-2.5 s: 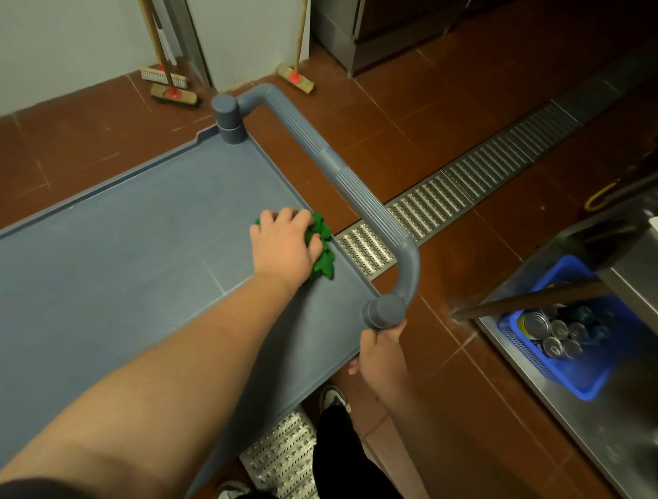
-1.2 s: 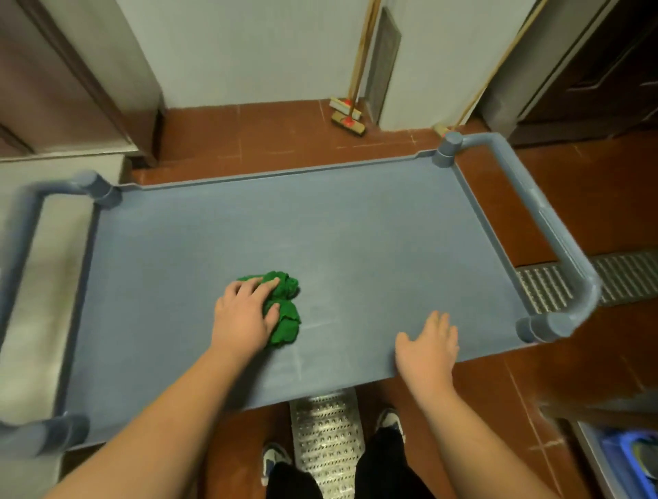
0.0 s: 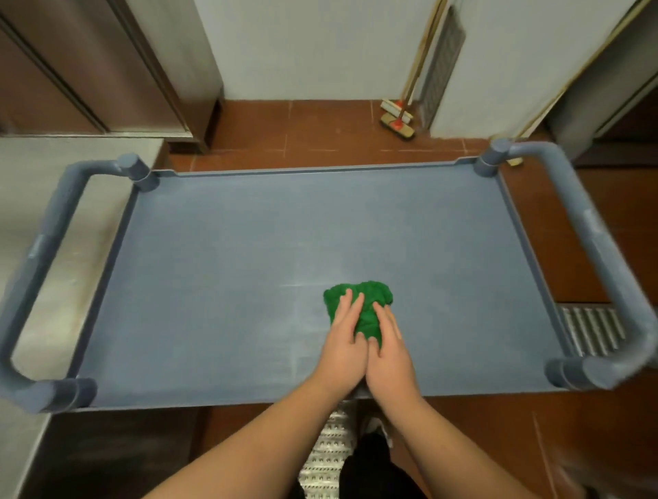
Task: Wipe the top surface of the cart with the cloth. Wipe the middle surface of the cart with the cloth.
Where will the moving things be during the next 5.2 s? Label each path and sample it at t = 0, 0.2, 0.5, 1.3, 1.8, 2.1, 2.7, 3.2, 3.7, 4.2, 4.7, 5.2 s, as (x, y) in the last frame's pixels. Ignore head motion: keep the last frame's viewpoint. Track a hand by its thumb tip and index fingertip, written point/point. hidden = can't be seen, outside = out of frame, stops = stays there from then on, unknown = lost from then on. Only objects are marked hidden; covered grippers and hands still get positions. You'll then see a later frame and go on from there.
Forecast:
green cloth: (360, 308) (405, 311) (394, 300) (312, 317) (274, 458) outside outside (301, 475) (331, 442) (410, 376) (419, 365) (407, 360)
left hand: (355, 336)/(361, 295) (386, 331)/(392, 289) (326, 362)/(341, 330) (186, 422)/(196, 391) (261, 452)/(267, 426) outside outside (301, 478)/(320, 468) (306, 431)/(318, 427) (316, 383)/(324, 379) (317, 375)/(325, 368) (305, 370)/(307, 357)
right hand: (373, 339)/(374, 302) (414, 338)/(428, 296) (363, 328)/(392, 291) (305, 350)/(311, 311) (278, 494)/(288, 431) outside outside/(327, 486) (285, 498)/(302, 437) (327, 438)/(327, 427) (406, 377)/(412, 364) (415, 373)/(423, 357) (403, 369)/(414, 355)

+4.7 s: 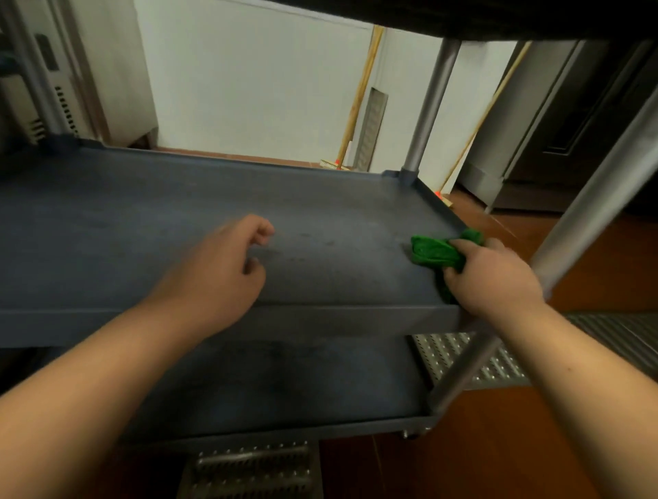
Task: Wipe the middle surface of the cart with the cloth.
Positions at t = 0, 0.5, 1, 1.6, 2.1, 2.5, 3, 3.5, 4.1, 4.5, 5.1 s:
green cloth: (448, 256) (425, 256) (446, 257) (289, 255) (95, 249) outside outside (313, 258) (442, 252) (438, 239) (268, 223)
left hand: (252, 261)/(273, 233) (224, 257)/(233, 215) (211, 262)/(226, 219) (92, 248)/(116, 224) outside outside outside (191, 265)/(204, 235) (278, 254)/(290, 237) (256, 240)/(267, 225) (49, 242)/(68, 220)
right hand: (445, 268)/(450, 246) (421, 269)/(432, 249) (445, 270)/(453, 251) (285, 263)/(293, 255) (93, 257)/(114, 255) outside outside (316, 269)/(311, 249) (449, 257)/(452, 238) (442, 243)/(448, 233) (268, 226)/(279, 226)

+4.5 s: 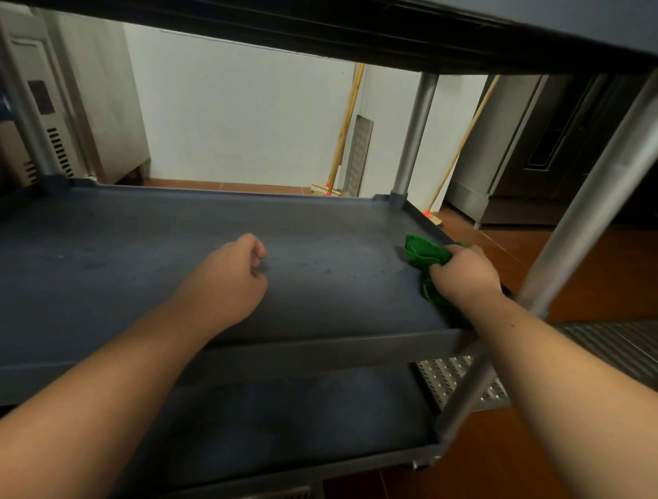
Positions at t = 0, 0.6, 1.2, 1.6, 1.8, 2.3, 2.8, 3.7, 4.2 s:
green cloth: (432, 261) (264, 253) outside outside (87, 264) (396, 261) (440, 258) (402, 241) (312, 241)
left hand: (253, 273)/(264, 258) (44, 287)/(64, 264) outside outside outside (200, 267)/(212, 241) (282, 269)/(289, 249) (163, 262)/(172, 241) outside
right hand: (436, 265)/(440, 255) (264, 257)/(275, 256) outside outside (96, 268)/(94, 242) (400, 267)/(395, 251) (444, 260)/(444, 244) (405, 241)/(407, 239) (310, 242)/(318, 233)

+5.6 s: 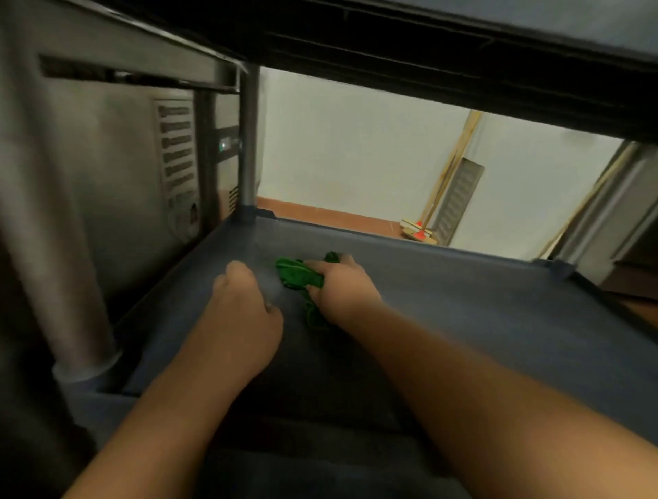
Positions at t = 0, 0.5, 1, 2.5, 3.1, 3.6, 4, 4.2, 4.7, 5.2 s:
green cloth: (306, 280) (546, 317) (614, 315) (242, 252) (532, 292) (598, 296) (566, 284) (526, 277) (411, 251) (229, 235)
left hand: (264, 294)/(254, 286) (468, 300)/(465, 290) (488, 317)/(484, 285) (234, 292)/(225, 240) (408, 300)/(414, 256) (451, 310)/(452, 271) (432, 300)/(427, 268) (421, 293)/(421, 253) (278, 280)/(272, 239) (221, 284)/(198, 240)
right hand: (310, 283)/(305, 259) (549, 316)/(541, 295) (620, 313)/(620, 303) (247, 253)/(241, 234) (543, 295)/(533, 291) (618, 299)/(606, 296) (578, 285)/(570, 278) (534, 278)/(531, 269) (415, 257)/(413, 247) (229, 243)/(230, 240)

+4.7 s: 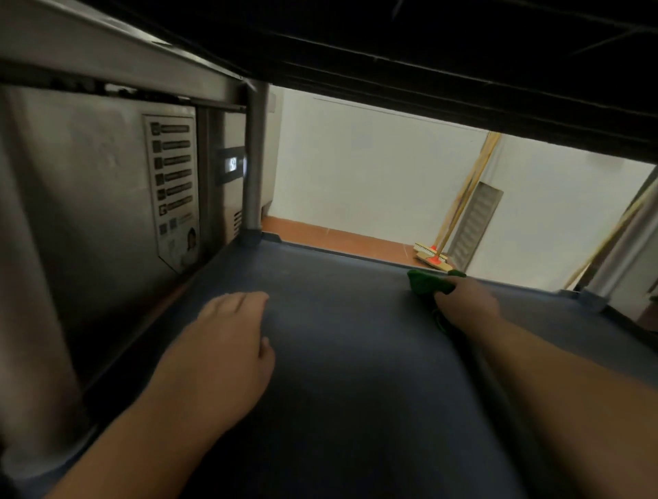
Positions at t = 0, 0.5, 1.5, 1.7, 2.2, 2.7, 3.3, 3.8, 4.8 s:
green cloth: (432, 286) (228, 263) outside outside (610, 318) (474, 285) (247, 259) (408, 278) (538, 288)
left hand: (277, 326)/(273, 275) (209, 328)/(187, 274) (502, 350)/(489, 295) (496, 355)/(487, 306) (487, 344)/(468, 300) (347, 325)/(338, 277) (221, 334)/(218, 283) (376, 327)/(367, 278) (443, 312)/(433, 273)
right hand: (437, 293)/(434, 282) (227, 272)/(230, 269) outside outside (619, 323)/(615, 314) (478, 292)/(476, 283) (249, 265)/(250, 265) (423, 287)/(412, 281) (544, 295)/(549, 296)

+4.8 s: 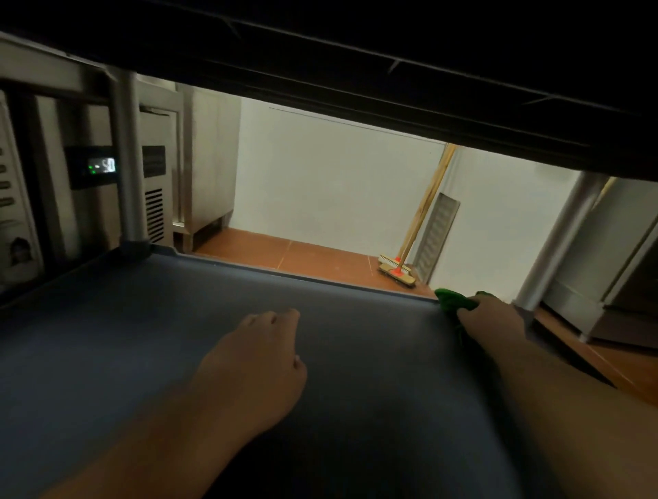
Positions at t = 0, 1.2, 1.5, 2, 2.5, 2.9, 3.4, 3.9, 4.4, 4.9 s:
green cloth: (456, 302) (114, 261) (55, 344) outside (521, 426) (627, 476) (298, 431) (76, 378) (619, 420) (219, 313)
left hand: (306, 337)/(303, 289) outside outside (104, 416)/(138, 393) (287, 430)/(306, 368) (407, 454)/(423, 391) (172, 391)/(199, 322) (24, 379)/(54, 324) (266, 371)/(277, 318) outside
right hand: (463, 310)/(468, 311) (116, 270)/(120, 255) (40, 370)/(21, 351) outside (540, 445)/(515, 408) outside/(618, 448) (302, 467)/(290, 422) (64, 403)/(83, 378) (634, 431)/(628, 430) (216, 327)/(228, 308)

